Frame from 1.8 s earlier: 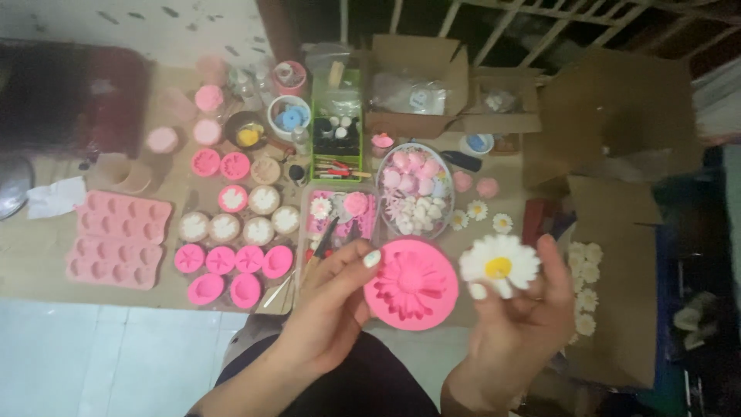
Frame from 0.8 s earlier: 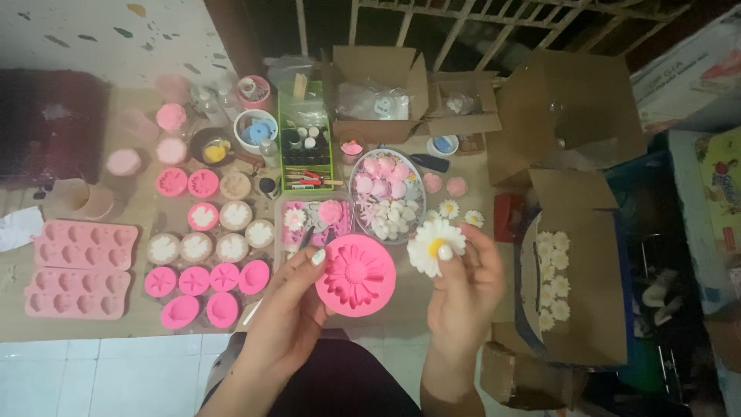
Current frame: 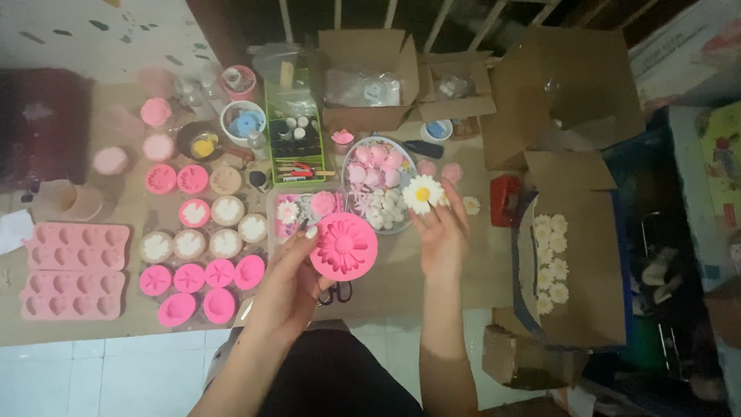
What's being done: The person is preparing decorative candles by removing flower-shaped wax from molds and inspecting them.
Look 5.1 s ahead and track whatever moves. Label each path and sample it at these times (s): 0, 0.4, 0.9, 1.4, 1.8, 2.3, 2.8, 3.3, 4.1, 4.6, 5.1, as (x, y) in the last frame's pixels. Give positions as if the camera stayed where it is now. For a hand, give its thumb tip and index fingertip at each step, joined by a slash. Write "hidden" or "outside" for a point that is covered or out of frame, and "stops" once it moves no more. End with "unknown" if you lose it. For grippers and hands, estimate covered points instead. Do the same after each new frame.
round pink silicone daisy mold: (343, 247) (314, 244) (297, 241) (287, 253) (309, 249) (320, 247) (311, 241) (284, 232) (77, 365) (1, 411) outside
white wax daisy with yellow center: (423, 193) (453, 221) (449, 207) stops
white wax daisy with yellow center: (471, 205) (471, 205) (471, 205) (481, 173) (481, 137) (467, 169) (466, 148) (463, 206) hidden hidden hidden
left hand: (310, 236)/(322, 227) (282, 237)/(298, 232) (270, 236)/(285, 231) (262, 246)/(279, 240) (282, 242)/(296, 238) (292, 240)/(304, 238) (281, 236)/(294, 235) (257, 227)/(269, 221) (44, 362)/(56, 343) outside outside
right hand: (441, 205)/(444, 182) (458, 223)/(455, 218) (465, 197)/(481, 197) (464, 190)/(489, 182) (447, 203)/(491, 177) (436, 234)/(482, 197) (446, 200)/(485, 170) (459, 187)/(469, 178) (62, 292)/(63, 289) (38, 285)/(29, 289) (45, 290)/(33, 289)

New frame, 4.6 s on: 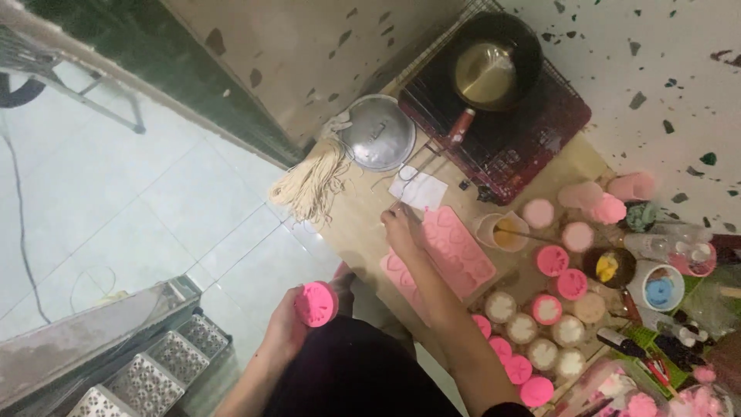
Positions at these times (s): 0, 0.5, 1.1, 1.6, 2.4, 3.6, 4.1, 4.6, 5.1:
round pink silicone daisy mold: (316, 303) (322, 280) (476, 254) (535, 296) (532, 297) (498, 298) (511, 300) (539, 279) (539, 279)
left hand: (300, 287)/(317, 289) (305, 264)/(324, 265) (449, 230)/(453, 224) (495, 260)/(500, 253) (501, 281)/(500, 270) (479, 281)/(475, 277) (483, 293)/(479, 292) (406, 271)/(408, 272) (431, 279)/(432, 281)
right hand: (390, 225)/(384, 221) (386, 229)/(383, 222) (493, 288)/(486, 267) (517, 307)/(585, 300) (502, 302)/(551, 307) (482, 296)/(503, 292) (510, 309)/(504, 307) (526, 276)/(527, 275) (529, 304)/(557, 308)

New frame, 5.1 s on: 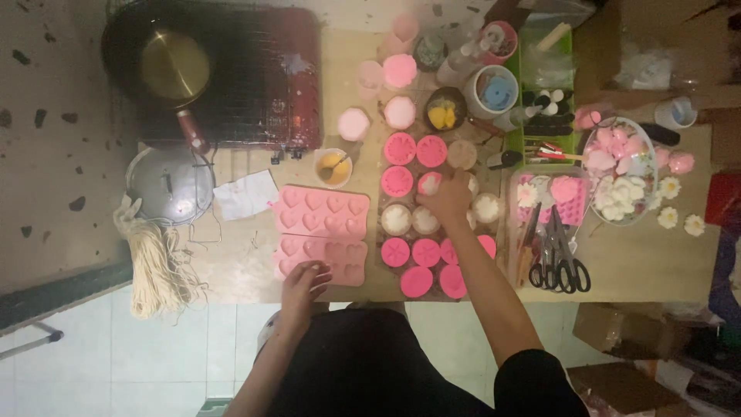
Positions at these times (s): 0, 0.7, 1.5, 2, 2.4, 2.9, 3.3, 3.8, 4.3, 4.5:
round pink silicone daisy mold: (431, 185) (445, 286) (482, 337) (478, 351) (472, 358) (467, 312) (486, 342) (484, 322) (481, 335) (484, 324)
white wax daisy with yellow center: (431, 185) (447, 285) (483, 337) (478, 351) (471, 361) (470, 315) (486, 342) (484, 322) (481, 335) (484, 324)
left hand: (314, 268)/(322, 264) (433, 268)/(438, 249) (461, 299)/(472, 281) (458, 312)/(471, 287) (451, 322)/(469, 290) (455, 296)/(466, 273) (467, 308)/(478, 282) (465, 292)/(475, 273) (455, 292)/(467, 272) (464, 287)/(472, 261)
right hand: (420, 197)/(443, 177) (440, 275)/(433, 259) (464, 296)/(456, 274) (462, 300)/(446, 274) (462, 308)/(445, 281) (476, 247)/(459, 230) (482, 282)/(458, 275) (487, 268)/(466, 262) (471, 299)/(455, 274) (473, 279)/(463, 256)

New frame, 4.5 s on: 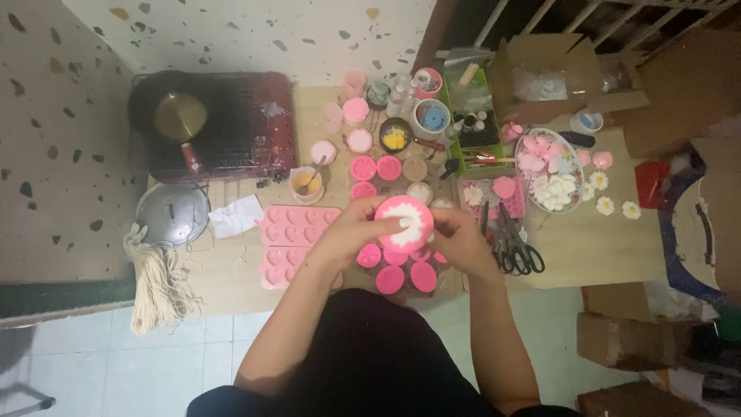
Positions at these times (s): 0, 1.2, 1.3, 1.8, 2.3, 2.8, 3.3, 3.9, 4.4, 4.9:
round pink silicone daisy mold: (404, 225) (405, 219) (405, 220) (410, 225) (408, 223) (395, 227) (354, 235) (338, 244) (368, 238) (442, 204)
white wax daisy with yellow center: (404, 225) (406, 222) (406, 221) (410, 228) (408, 227) (395, 226) (353, 232) (348, 246) (382, 238) (572, 171)
left hand: (404, 225)/(413, 212) (403, 212)/(411, 208) (404, 214)/(410, 211) (404, 212)/(412, 211) (402, 214)/(409, 213) (387, 206)/(398, 210) (336, 210)/(353, 218) (326, 249)/(340, 239) (356, 236)/(365, 234) (428, 210)/(425, 205)
right hand: (420, 231)/(413, 219) (422, 236)/(413, 232) (413, 243)/(410, 230) (416, 254)/(410, 236) (415, 248)/(413, 227) (376, 244)/(428, 208) (336, 254)/(383, 211) (333, 266)/(391, 207) (367, 257)/(423, 222) (621, 176)/(563, 146)

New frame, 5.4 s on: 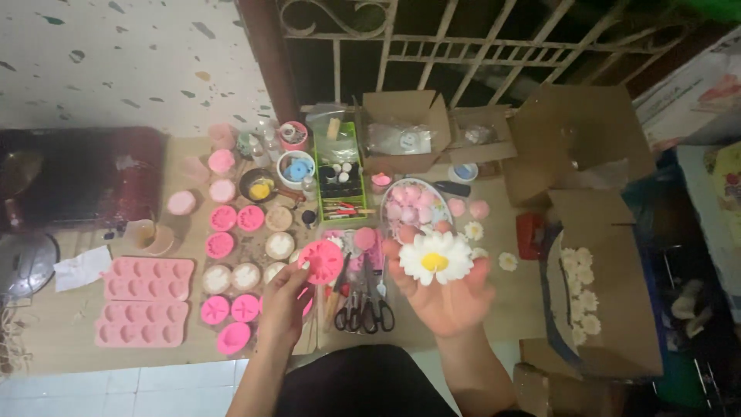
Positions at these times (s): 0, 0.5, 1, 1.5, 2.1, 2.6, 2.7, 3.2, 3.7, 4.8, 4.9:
round pink silicone daisy mold: (321, 262) (343, 262) (293, 272) (276, 260) (159, 349) outside outside outside outside outside outside
white wax daisy with yellow center: (435, 258) (431, 233) (502, 280) (502, 243) hidden hidden hidden hidden (128, 300) stops
left hand: (304, 270)/(308, 266) (327, 270)/(328, 269) (276, 283)/(281, 281) (258, 275)/(258, 266) (145, 356)/(153, 352) outside outside outside outside outside outside
right hand: (488, 264)/(441, 226) (473, 224)/(436, 209) (501, 276)/(504, 278) (499, 269)/(501, 272) (226, 286)/(214, 277) (101, 323)/(94, 322) (99, 325)/(93, 323) (101, 311)/(97, 308) outside outside outside

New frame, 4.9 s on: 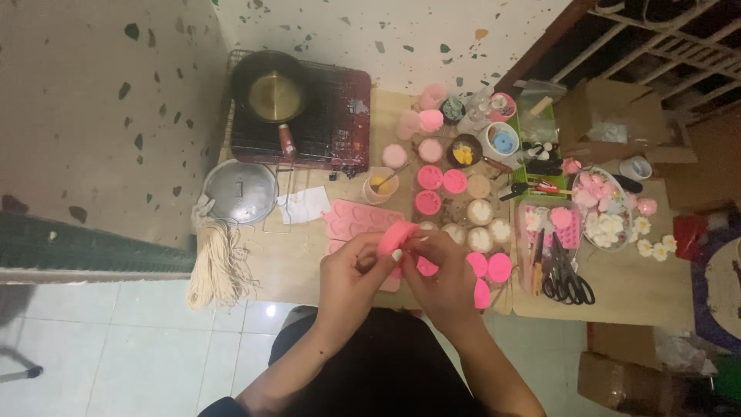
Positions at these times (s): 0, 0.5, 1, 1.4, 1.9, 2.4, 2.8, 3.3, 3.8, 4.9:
round pink silicone daisy mold: (397, 241) (401, 244) (407, 247) (410, 246) (410, 243) (409, 244) (409, 244) (410, 242) (409, 247) (450, 214)
left hand: (395, 254)/(397, 238) (400, 253)/(402, 239) (398, 248)/(403, 237) (398, 243)/(405, 234) (396, 242)/(402, 232) (401, 243)/(407, 234) (403, 244)/(408, 236) (412, 248)/(416, 236) (406, 249)/(407, 239) (425, 261)/(418, 250)
right hand: (403, 254)/(424, 237) (408, 257)/(425, 238) (418, 256)/(432, 238) (430, 255)/(430, 246) (425, 257)/(422, 246) (422, 250)/(441, 241) (420, 249)/(439, 243) (418, 252)/(433, 245) (414, 252)/(425, 247) (463, 212)/(464, 209)

